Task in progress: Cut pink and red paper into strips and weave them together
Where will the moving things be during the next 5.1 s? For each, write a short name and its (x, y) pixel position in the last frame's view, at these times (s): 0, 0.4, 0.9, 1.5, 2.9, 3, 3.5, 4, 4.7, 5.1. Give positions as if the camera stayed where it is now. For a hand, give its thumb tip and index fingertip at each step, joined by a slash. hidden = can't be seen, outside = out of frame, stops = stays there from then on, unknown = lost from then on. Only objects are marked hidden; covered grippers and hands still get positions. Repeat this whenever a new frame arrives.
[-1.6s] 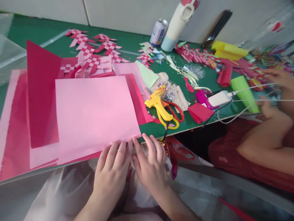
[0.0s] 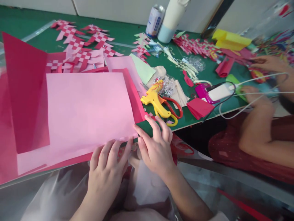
light pink paper sheet: (90, 113) (89, 112) (90, 112) (90, 114) (89, 113) (89, 113) (87, 114) (85, 116) (87, 120) (85, 121)
left hand: (121, 154)/(131, 141) (123, 154)/(131, 141) (122, 155)/(130, 140) (119, 160)/(123, 144) (74, 180)/(67, 159) (74, 181)/(66, 159) (67, 185)/(42, 166) (98, 177)/(60, 172) (104, 171)/(105, 150) (71, 183)/(63, 160)
right hand: (140, 137)/(134, 125) (137, 135)/(133, 127) (148, 141)/(138, 130) (138, 153)/(133, 139) (139, 155)/(132, 140) (139, 155)/(131, 140) (138, 156)/(131, 139) (140, 156)/(131, 139) (122, 164)/(115, 145) (142, 158)/(134, 140)

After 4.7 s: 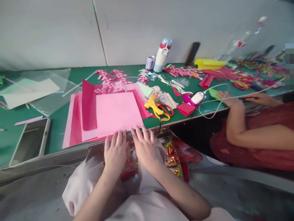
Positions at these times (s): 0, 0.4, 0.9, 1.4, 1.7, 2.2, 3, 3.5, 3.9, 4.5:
light pink paper sheet: (118, 114) (118, 114) (118, 114) (109, 122) (122, 158) (126, 160) (121, 139) (124, 137) (125, 140) (125, 139)
left hand: (126, 143)/(126, 131) (111, 145)/(107, 133) (98, 139)/(99, 134) (96, 137)/(95, 128) (104, 141)/(103, 139) (117, 141)/(118, 140) (112, 123)/(111, 125) (116, 123)/(114, 126) (117, 125)/(117, 128) (115, 125)/(115, 127)
right hand: (136, 140)/(131, 129) (148, 138)/(142, 127) (143, 134)/(140, 127) (113, 139)/(116, 139) (116, 160)/(120, 157) (118, 142)/(119, 137) (112, 123)/(112, 122) (115, 121)/(116, 122) (117, 123)/(117, 122) (118, 122)/(118, 122)

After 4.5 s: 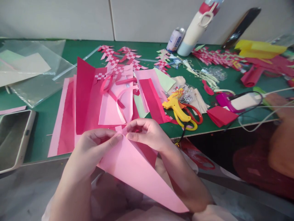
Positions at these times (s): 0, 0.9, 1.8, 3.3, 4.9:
left hand: (120, 137)/(119, 138) (124, 140)/(121, 143) (124, 143)/(120, 144) (125, 142)/(121, 141) (121, 142)/(116, 138)
right hand: (125, 137)/(125, 132) (125, 139)/(126, 134) (126, 139)/(127, 138) (128, 142)/(129, 140) (129, 140)/(130, 137)

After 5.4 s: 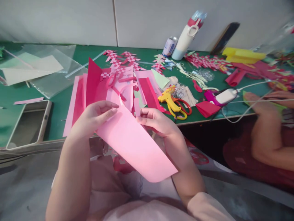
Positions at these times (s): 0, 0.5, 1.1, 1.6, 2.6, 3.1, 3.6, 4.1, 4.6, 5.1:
light pink paper sheet: (131, 141) (139, 163) outside hidden outside outside outside outside (125, 179) (127, 182)
left hand: (118, 110)/(117, 109) (109, 121)/(111, 118) outside unknown
right hand: (136, 120)/(137, 120) (152, 150)/(149, 144) unknown

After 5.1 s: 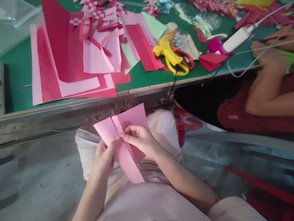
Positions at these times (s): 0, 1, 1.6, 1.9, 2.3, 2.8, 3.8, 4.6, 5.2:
light pink paper sheet: (124, 144) (127, 151) (126, 147) (126, 147) (125, 146) (129, 146) (124, 144) (124, 141) (126, 141)
left hand: (121, 136)/(121, 133) (124, 135)/(122, 134) (124, 134)/(122, 133) (123, 133)/(122, 133) (124, 134)/(121, 131) (126, 136)/(122, 132) (124, 134)/(120, 129) (122, 134)/(118, 129) (128, 138)/(121, 130)
right hand: (119, 137)/(122, 138) (124, 134)/(126, 134) (126, 135)/(128, 134) (127, 137)/(128, 136) (127, 137)/(129, 134) (125, 134)/(128, 134) (128, 136)/(129, 134) (128, 138)/(130, 135) (127, 135)/(129, 134)

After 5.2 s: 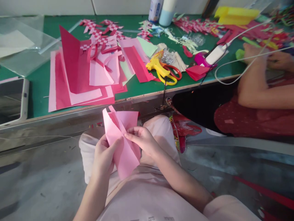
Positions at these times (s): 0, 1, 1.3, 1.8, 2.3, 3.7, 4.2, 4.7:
right hand: (123, 136)/(126, 136) (125, 137)/(126, 136) (125, 137)/(127, 136) (125, 138)/(127, 137) (125, 140)/(126, 137) (125, 139)/(128, 137) (126, 138)/(128, 136) (126, 141)/(128, 137)

